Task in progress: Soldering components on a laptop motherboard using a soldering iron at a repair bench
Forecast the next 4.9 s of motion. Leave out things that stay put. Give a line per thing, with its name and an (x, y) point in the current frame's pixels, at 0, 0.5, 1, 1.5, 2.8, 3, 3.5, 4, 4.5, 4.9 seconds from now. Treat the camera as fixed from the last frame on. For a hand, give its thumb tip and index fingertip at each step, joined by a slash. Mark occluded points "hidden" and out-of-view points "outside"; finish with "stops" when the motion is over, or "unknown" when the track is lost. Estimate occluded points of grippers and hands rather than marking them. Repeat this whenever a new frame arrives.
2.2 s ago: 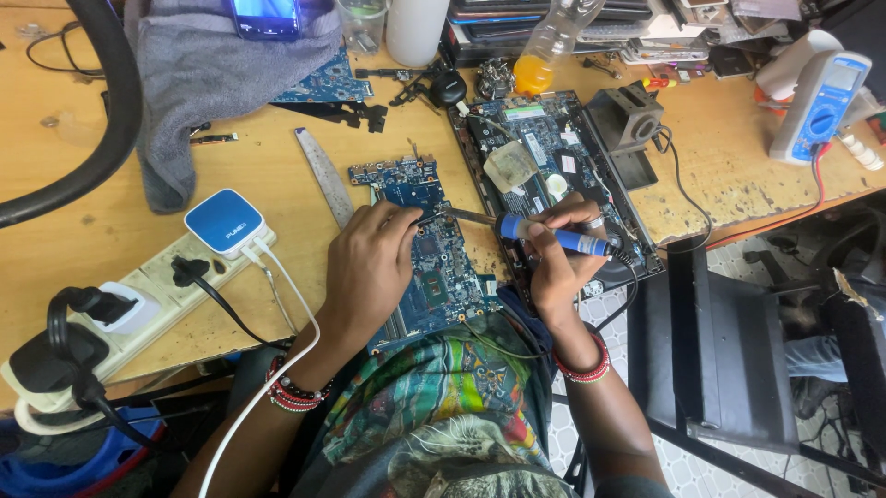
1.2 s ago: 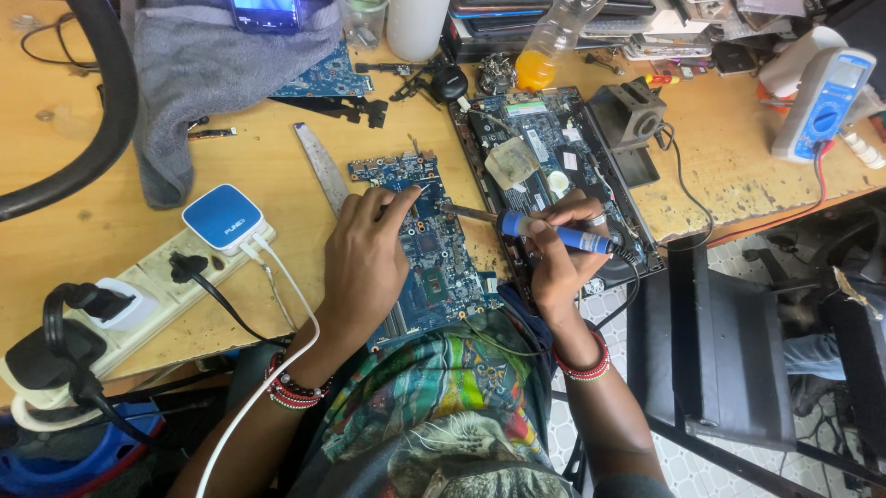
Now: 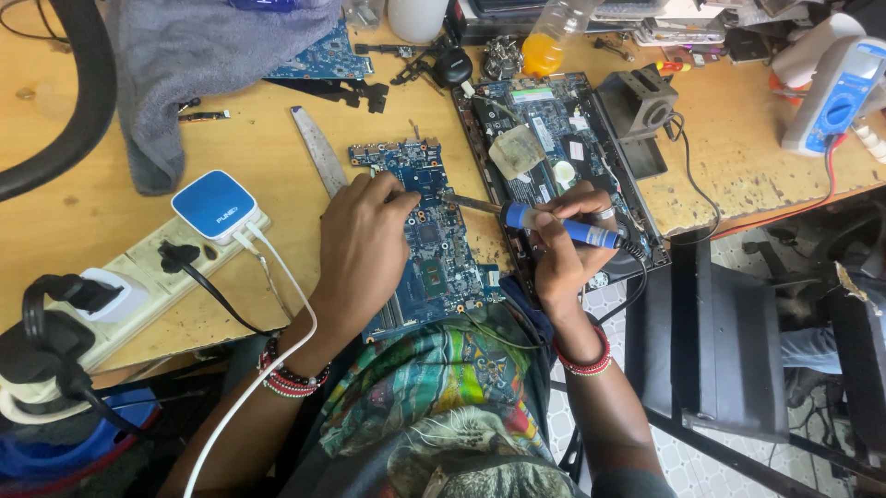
blue-handled soldering iron: (533, 219) (534, 218) (534, 219) (534, 218) (569, 196) stops
left hand: (389, 214)/(414, 202) (395, 214)/(416, 203) (396, 214)/(418, 204) (398, 214)/(418, 201) (454, 240)/(443, 193) (454, 238)/(442, 188) (454, 240)/(438, 198) (444, 226)/(440, 164) (444, 233)/(435, 200) (433, 207)/(433, 148)
right hand: (539, 215)/(558, 216) (539, 213)/(556, 216) (538, 215)/(555, 216) (541, 213)/(558, 212) (583, 202)/(597, 213) stops

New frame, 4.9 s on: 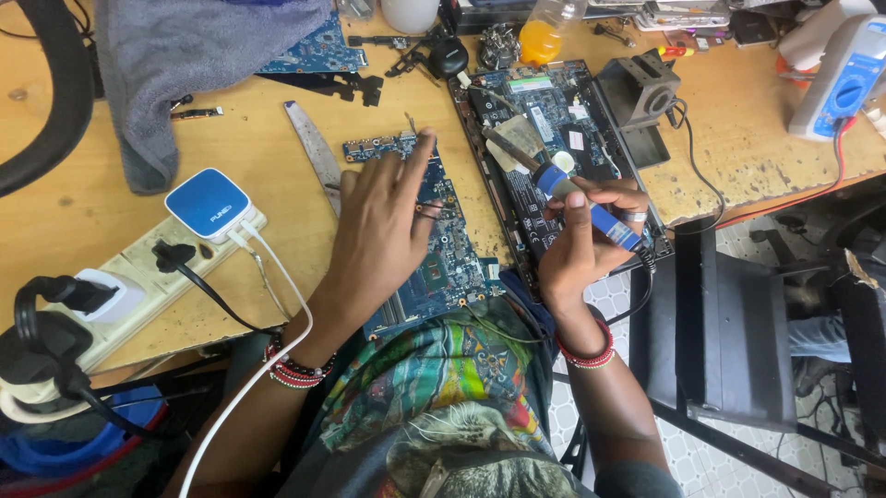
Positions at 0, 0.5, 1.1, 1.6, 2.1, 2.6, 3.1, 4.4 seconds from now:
blue-handled soldering iron: (562, 188) (573, 180) (588, 177) (587, 175) (586, 175) (587, 174) (587, 174) (535, 180)
black tweezers: (390, 202) (391, 222) (401, 231) (377, 207) (376, 207) (377, 208) hidden (399, 219)
left hand: (429, 200)/(429, 140) (438, 192)/(411, 197) (427, 202)/(408, 218) (390, 221)/(429, 189) (390, 223)/(430, 193) (389, 229)/(430, 191) (392, 230)/(431, 192) (404, 204)/(397, 199)
right hand: (576, 194)/(593, 201) (610, 179)/(616, 186) (631, 162)/(610, 177) (633, 157)/(613, 176) (632, 160)/(613, 177) (632, 158)/(612, 176) (631, 157)/(611, 174) (557, 173)/(567, 166)

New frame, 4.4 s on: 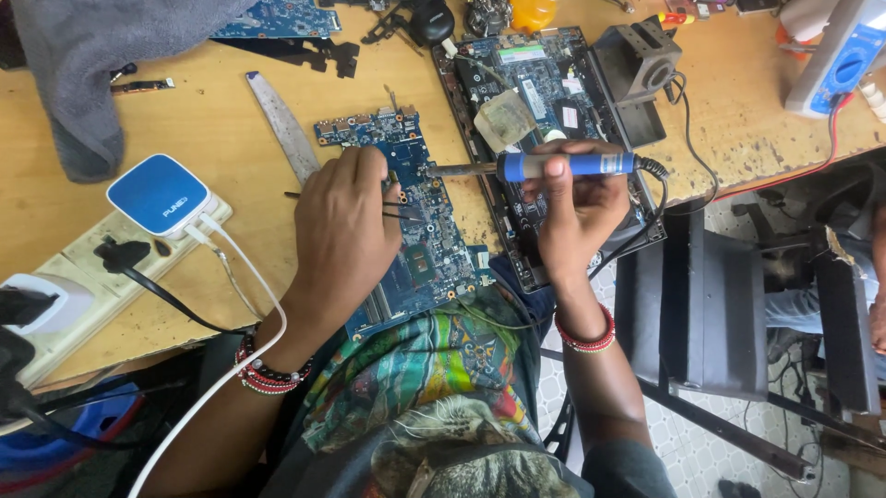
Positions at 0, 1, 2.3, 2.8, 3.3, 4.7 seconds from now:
black tweezers: (383, 208) (385, 211) (380, 171) (373, 177) (376, 178) (369, 182)
left hand: (389, 191)/(380, 187) (387, 195)/(382, 185) (372, 202)/(383, 154) (371, 203)/(398, 161) (372, 197)/(401, 174) (373, 197)/(399, 177)

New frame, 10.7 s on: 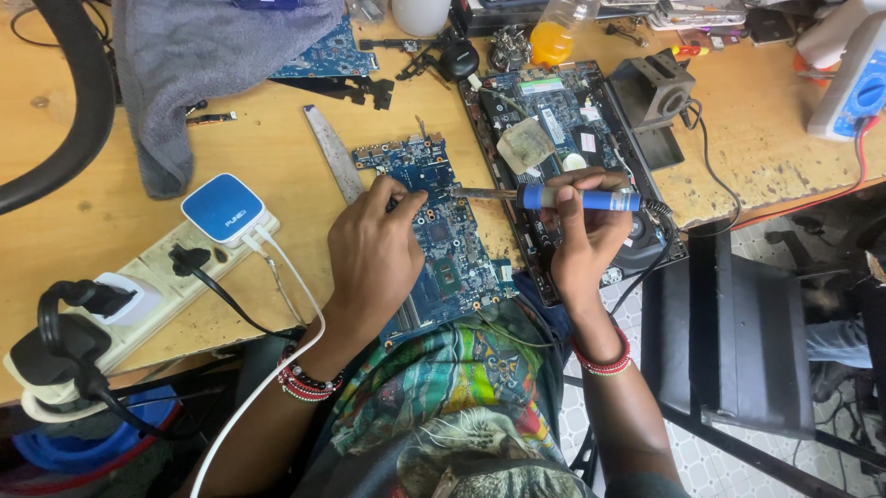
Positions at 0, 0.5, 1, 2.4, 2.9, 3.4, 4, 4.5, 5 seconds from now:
black tweezers: (395, 203) (397, 205) (397, 205) (409, 199) (409, 200) (412, 201) (413, 201) (412, 195) (411, 188)
left hand: (405, 209)/(421, 199) (406, 211)/(423, 202) (409, 210)/(423, 201) (398, 210)/(410, 191) (398, 208)/(411, 189) (400, 208)/(413, 191) (401, 205)/(412, 188) (415, 197)/(415, 179) (406, 193)/(414, 178)

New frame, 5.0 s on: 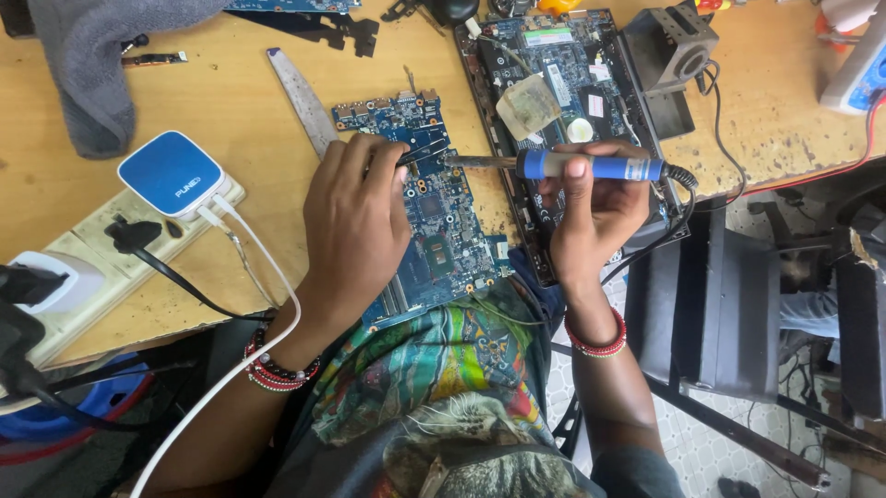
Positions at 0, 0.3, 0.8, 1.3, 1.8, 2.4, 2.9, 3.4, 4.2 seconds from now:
blue-handled soldering iron: (552, 165) (552, 165) (552, 167) (552, 167) (553, 168) (580, 165) (688, 162) stops
black tweezers: (403, 159) (404, 162) (405, 162) (406, 162) (406, 162) (411, 161) (460, 160) stops
left hand: (397, 165)/(407, 147) (395, 169)/(406, 153) (394, 169)/(405, 158) (396, 169)/(405, 159) (397, 167)/(406, 153) (404, 166)/(410, 143) (447, 168)/(456, 166) (460, 167)/(458, 175) (453, 163)/(456, 166)
right hand: (580, 160)/(589, 153) (580, 158)/(588, 154) (577, 161)/(587, 157) (577, 162)/(587, 159) (579, 162)/(588, 157) (611, 160)/(621, 154) (737, 166)/(731, 163) stops

